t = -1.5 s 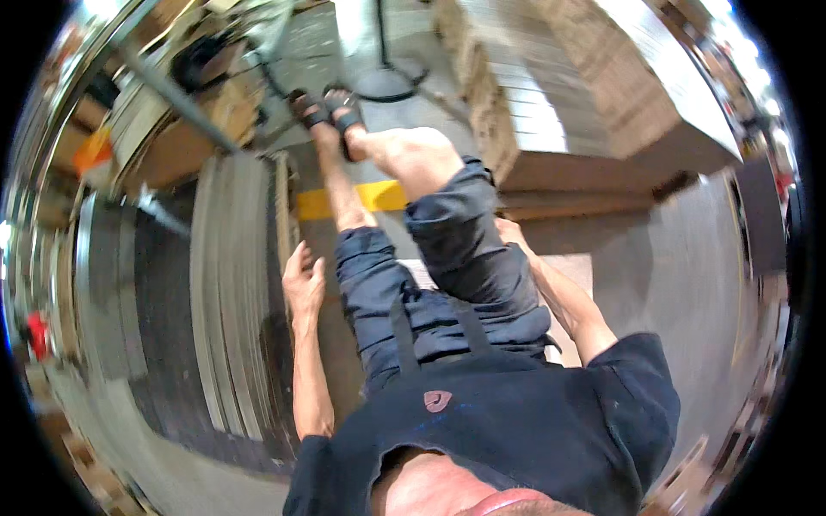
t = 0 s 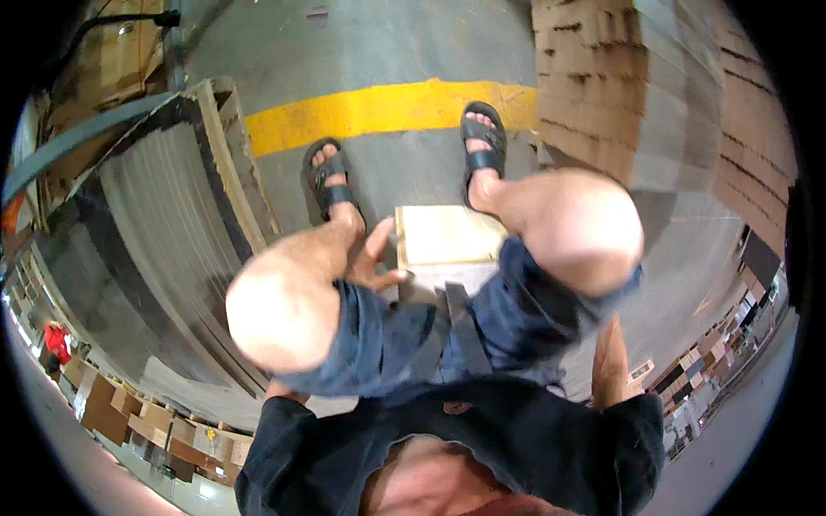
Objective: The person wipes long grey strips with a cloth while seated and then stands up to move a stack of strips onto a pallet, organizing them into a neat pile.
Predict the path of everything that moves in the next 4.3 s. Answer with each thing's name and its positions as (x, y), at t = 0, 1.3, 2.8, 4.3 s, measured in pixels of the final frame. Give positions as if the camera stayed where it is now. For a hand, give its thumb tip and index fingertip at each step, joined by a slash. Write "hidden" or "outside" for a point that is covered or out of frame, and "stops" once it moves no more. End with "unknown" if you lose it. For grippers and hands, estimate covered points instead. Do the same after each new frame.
tan cloth: hidden (561, 287) (697, 196) (705, 172)
left hand: (401, 268)/(402, 215) (288, 246)/(290, 234) (387, 222)/(403, 186) (374, 229)/(390, 191)
right hand: (611, 268)/(597, 270) (587, 285)/(578, 282) (729, 186)/(730, 198) (739, 193)/(736, 191)

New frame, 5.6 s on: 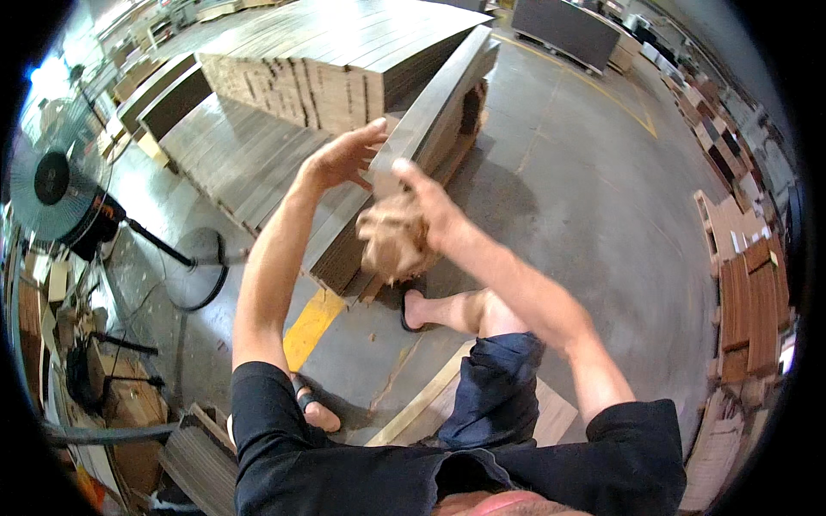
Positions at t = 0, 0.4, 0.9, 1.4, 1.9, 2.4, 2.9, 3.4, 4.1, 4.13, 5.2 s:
tan cloth: (392, 239) (408, 335) (409, 421) (408, 445) (389, 474) (402, 447) (392, 370) (403, 355) (403, 326) (405, 327) (403, 336)
bundle of long grey strips: (436, 110) (458, 174) (480, 262) (475, 255) (315, 310) (292, 317) (299, 250) (305, 263) (309, 245) (308, 244) (335, 295)
left hand: (387, 128)/(389, 141) (431, 237)/(438, 216) (435, 338)/(437, 295) (429, 375)/(423, 304) (353, 458)/(315, 380) (319, 385)/(317, 355) (313, 294)/(316, 276) (335, 306)/(307, 290) (302, 263)/(282, 252) (299, 263)/(283, 251) (324, 282)/(320, 272)
right hand: (406, 165)/(392, 183) (412, 299)/(430, 260) (412, 397)/(425, 346) (403, 437)/(414, 364) (380, 496)/(354, 421) (364, 440)/(348, 385) (357, 361)/(340, 325) (358, 342)/(359, 315) (343, 307)/(353, 278) (346, 306)/(357, 277) (378, 381)/(372, 334)

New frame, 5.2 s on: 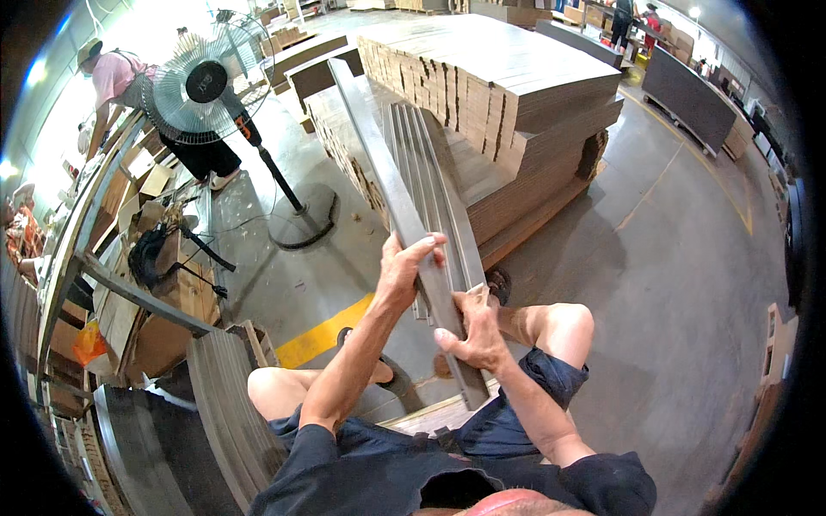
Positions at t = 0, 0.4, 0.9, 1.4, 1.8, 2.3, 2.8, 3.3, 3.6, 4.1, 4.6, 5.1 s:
tan cloth: (475, 304) (447, 276) (546, 138) (408, 265) (348, 327) (371, 326) (364, 361) (389, 391) (397, 399) (403, 403) (415, 407) (416, 403)
long grey strip: (407, 226) (399, 255) (429, 305) (422, 204) (236, 363) (235, 436) (158, 427) (197, 449) (228, 453) (225, 447) hidden hidden
left hand: (428, 235)/(426, 229) (402, 305)/(402, 297) (375, 421)/(378, 407) (414, 310)/(414, 308) (261, 347)/(227, 319) (180, 483)/(143, 452) unknown
right hand: (439, 332)/(449, 297) (472, 247)/(473, 229) (520, 125)/(527, 118) (419, 219)/(414, 208) (309, 366)/(305, 344) (360, 353)/(349, 334) (365, 361)/(355, 349) (378, 374)/(373, 366) (385, 384)/(380, 376) (391, 390)/(387, 382) (401, 392)/(399, 384) (404, 390)/(406, 384)

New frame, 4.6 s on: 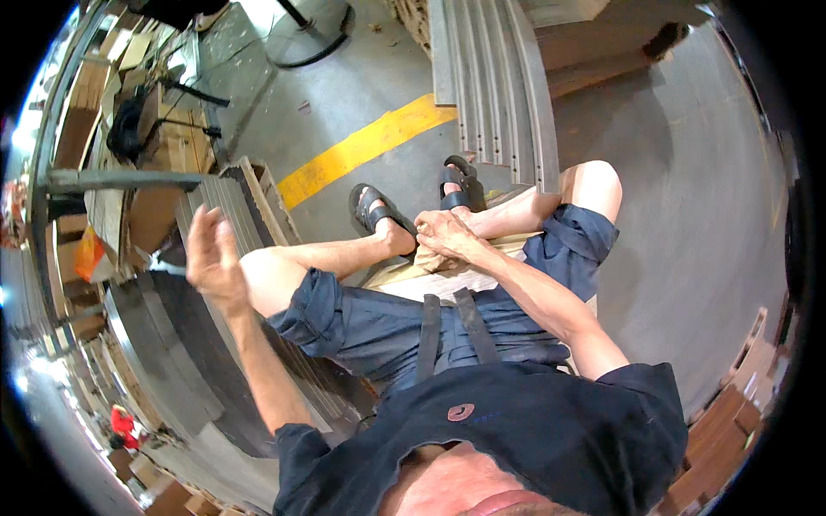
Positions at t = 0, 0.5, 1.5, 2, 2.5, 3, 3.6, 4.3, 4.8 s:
tan cloth: (434, 255) (435, 251) (446, 203) (457, 149) (640, 2) outside (706, 14) (356, 161) (352, 215)
long grey strip: (534, 84) (516, 79) (479, 55) (497, 0) (557, 110) (519, 119) (530, 121) (352, 50) (222, 281)
left hand: (227, 228)/(207, 209) (538, 189)/(541, 191) (482, 255)/(479, 238) (434, 190)/(430, 153) (442, 270)/(455, 224) (415, 288)/(419, 269) (414, 327)/(431, 304) (396, 208)/(379, 174) (212, 265)/(197, 248)
right hand: (419, 237)/(417, 226) (424, 234)/(425, 226) (424, 235)/(422, 220) (524, 136)/(496, 93) outside outside unknown

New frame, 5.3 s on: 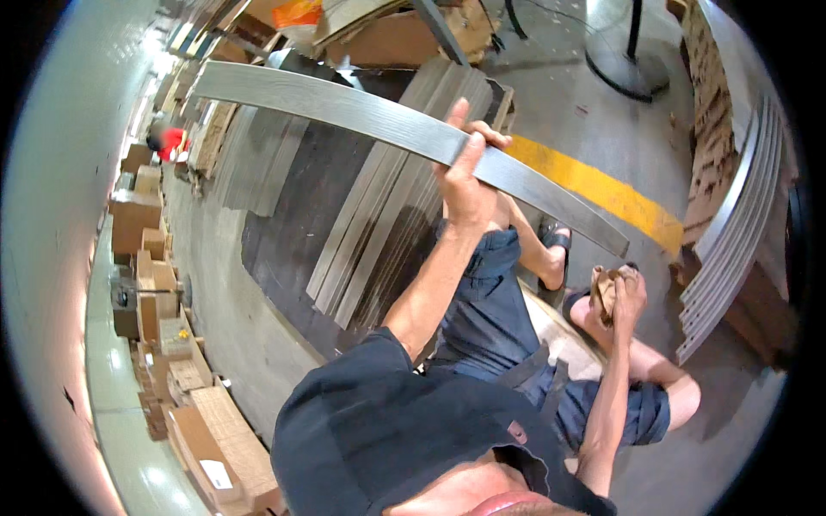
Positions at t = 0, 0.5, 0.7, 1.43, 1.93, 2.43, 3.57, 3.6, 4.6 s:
tan cloth: (604, 294) (605, 259) (621, 295) (593, 295) (590, 304) (594, 306) (592, 305) (590, 305) hidden
long grey strip: (426, 135) (393, 131) (282, 107) (395, 169) (398, 173) (399, 187) hidden hidden hidden
left hand: (481, 139)/(465, 106) (455, 132)/(454, 96) (225, 92)/(237, 47) (421, 151)/(401, 139) (424, 170)/(406, 144) (433, 168)/(416, 143) (439, 127)/(433, 109) (449, 122)/(444, 104) outside
right hand: (624, 279)/(629, 267) (616, 251)/(630, 234) (633, 278)/(642, 272) (605, 277)/(607, 275) (601, 285)/(612, 275) (604, 286)/(615, 275) (601, 287)/(606, 283) (600, 287)/(606, 284) (600, 276)/(603, 273)

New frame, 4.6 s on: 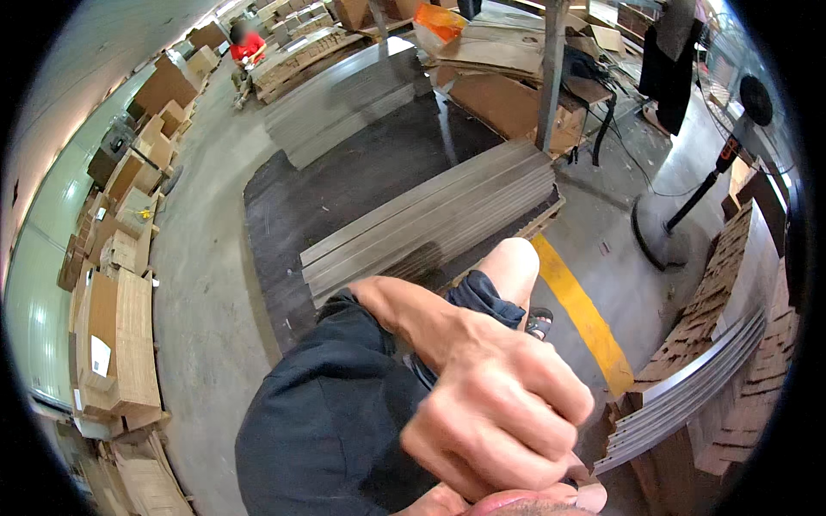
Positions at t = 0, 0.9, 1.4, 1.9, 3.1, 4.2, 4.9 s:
tan cloth: hidden (523, 380) (519, 386) (527, 380) (598, 356) (651, 346) (704, 359)
long grey strip: hidden (694, 380) (700, 380) (715, 348) (688, 337) (646, 363) (644, 381)
left hand: (562, 495)/(563, 491) (611, 390)/(620, 369) (640, 382)/(633, 391) (652, 337)/(650, 344) (583, 350)/(585, 360) (473, 370)/(479, 350) (443, 353)/(460, 338)
right hand: (551, 382)/(553, 381) (539, 367)/(542, 370) (540, 364)/(544, 362) (545, 367)/(552, 368) (608, 356)/(625, 354) (671, 345)/(670, 333) (712, 355)/(717, 336)

